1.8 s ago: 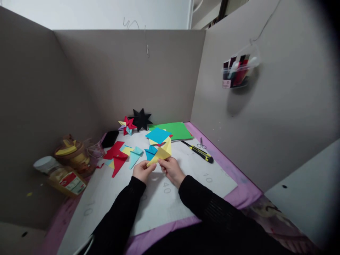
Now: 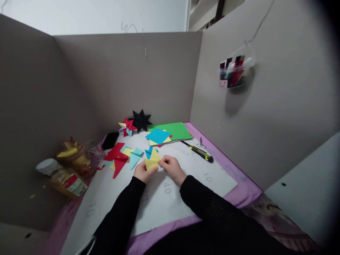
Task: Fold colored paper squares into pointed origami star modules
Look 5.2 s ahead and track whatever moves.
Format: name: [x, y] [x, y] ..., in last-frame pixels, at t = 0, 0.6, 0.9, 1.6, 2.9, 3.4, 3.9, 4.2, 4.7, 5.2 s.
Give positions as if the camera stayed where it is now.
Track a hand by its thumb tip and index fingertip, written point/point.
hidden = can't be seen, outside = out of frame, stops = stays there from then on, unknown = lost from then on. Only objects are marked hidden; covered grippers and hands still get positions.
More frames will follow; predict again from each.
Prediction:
yellow folded paper module: [153, 161] [153, 160] [159, 156] [155, 160] [154, 161] [152, 174] [158, 183] [153, 173] [159, 167] [154, 164]
left hand: [158, 167]/[155, 163] [157, 167]/[155, 163] [158, 168]/[155, 166] [159, 168]/[154, 162] [158, 169]/[155, 162] [155, 165]/[151, 167] [162, 175]/[158, 175] [154, 165]/[152, 167] [151, 163]/[149, 169] [146, 159]/[144, 159]
right hand: [159, 161]/[163, 166] [160, 160]/[161, 164] [163, 156]/[166, 162] [159, 163]/[163, 167] [158, 164]/[163, 167] [156, 167]/[161, 169] [161, 160]/[163, 163] [157, 163]/[159, 165] [163, 157]/[167, 163] [158, 171]/[157, 155]

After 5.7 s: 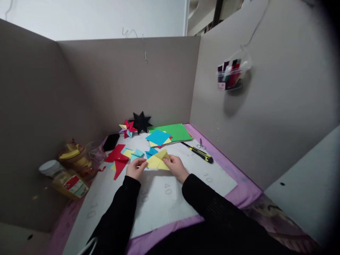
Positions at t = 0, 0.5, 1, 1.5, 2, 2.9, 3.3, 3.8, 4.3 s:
yellow folded paper module: [158, 161] [158, 161] [160, 163] [155, 158] [153, 155] [155, 159] [152, 161] [149, 158] [144, 159]
left hand: [148, 162]/[146, 161] [151, 164]/[149, 157] [152, 168]/[151, 158] [144, 160]/[145, 166] [143, 160]/[144, 162] [149, 165]/[147, 171] [146, 163]/[145, 161] [140, 157]/[133, 153] [151, 161]/[147, 157]
right hand: [163, 160]/[162, 163] [163, 161]/[162, 162] [163, 163]/[163, 158] [160, 163]/[161, 163] [164, 159]/[164, 156] [165, 159]/[165, 158] [162, 166]/[161, 163] [159, 166]/[156, 162] [156, 163]/[154, 167]

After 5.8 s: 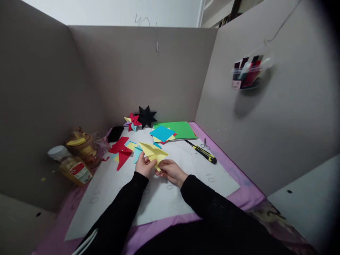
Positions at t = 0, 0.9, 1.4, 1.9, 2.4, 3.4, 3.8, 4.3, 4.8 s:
right hand: [158, 166]/[158, 167] [158, 172]/[158, 170] [157, 172]/[155, 170] [157, 166]/[154, 165] [163, 158]/[163, 159] [161, 161]/[155, 162] [159, 165]/[157, 164] [159, 166]/[161, 166] [159, 163]/[159, 163]

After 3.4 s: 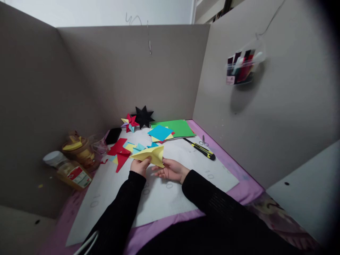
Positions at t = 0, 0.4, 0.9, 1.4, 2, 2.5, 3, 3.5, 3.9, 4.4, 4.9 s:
yellow folded paper module: [152, 156] [152, 159] [152, 157] [152, 156] [151, 156] [155, 161] [153, 158] [155, 160] [155, 162] [158, 166] [158, 164]
right hand: [159, 161]/[154, 162] [157, 165]/[156, 164] [158, 166]/[159, 166] [158, 163]/[158, 163] [158, 160]/[161, 163] [157, 163]/[159, 164] [163, 159]/[163, 163] [163, 159]/[162, 162] stops

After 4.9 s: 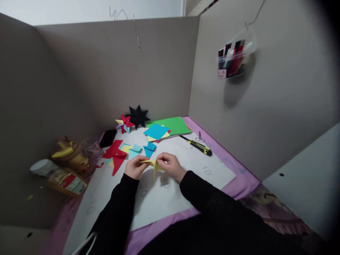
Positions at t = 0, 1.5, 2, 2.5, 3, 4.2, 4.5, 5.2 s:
yellow folded paper module: [154, 165] [155, 160] [154, 169] [156, 159] [153, 156] [155, 156] [157, 157] [156, 161]
left hand: [149, 162]/[148, 160] [150, 159]/[149, 155] [152, 164]/[155, 159] [151, 168]/[154, 155] [154, 163]/[155, 156] [152, 163]/[155, 153] [156, 164]/[158, 155] [149, 159]/[152, 160]
right hand: [158, 161]/[156, 162] [156, 162]/[153, 158] [160, 159]/[158, 158] [164, 155]/[162, 157] [160, 157]/[158, 155] [159, 159]/[157, 159] [157, 160]/[155, 161] [160, 156]/[163, 151]

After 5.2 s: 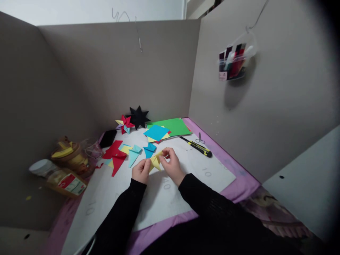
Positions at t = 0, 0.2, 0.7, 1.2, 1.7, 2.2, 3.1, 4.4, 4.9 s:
yellow folded paper module: [156, 161] [156, 160] [156, 162] [159, 164] [155, 156] [152, 157] [151, 176] [157, 177] [157, 179]
left hand: [150, 160]/[152, 161] [147, 159]/[150, 160] [150, 160]/[150, 161] [155, 165]/[154, 170] [151, 162]/[151, 167] [149, 159]/[146, 166] [138, 154]/[140, 156] [155, 170]/[151, 175] [155, 171]/[150, 176]
right hand: [161, 157]/[163, 152] [161, 155]/[166, 145] [160, 156]/[161, 152] [157, 160]/[161, 150] [153, 163]/[153, 162] [162, 153]/[162, 156] [152, 182]/[152, 179] [153, 167]/[155, 166] [158, 158]/[160, 159]

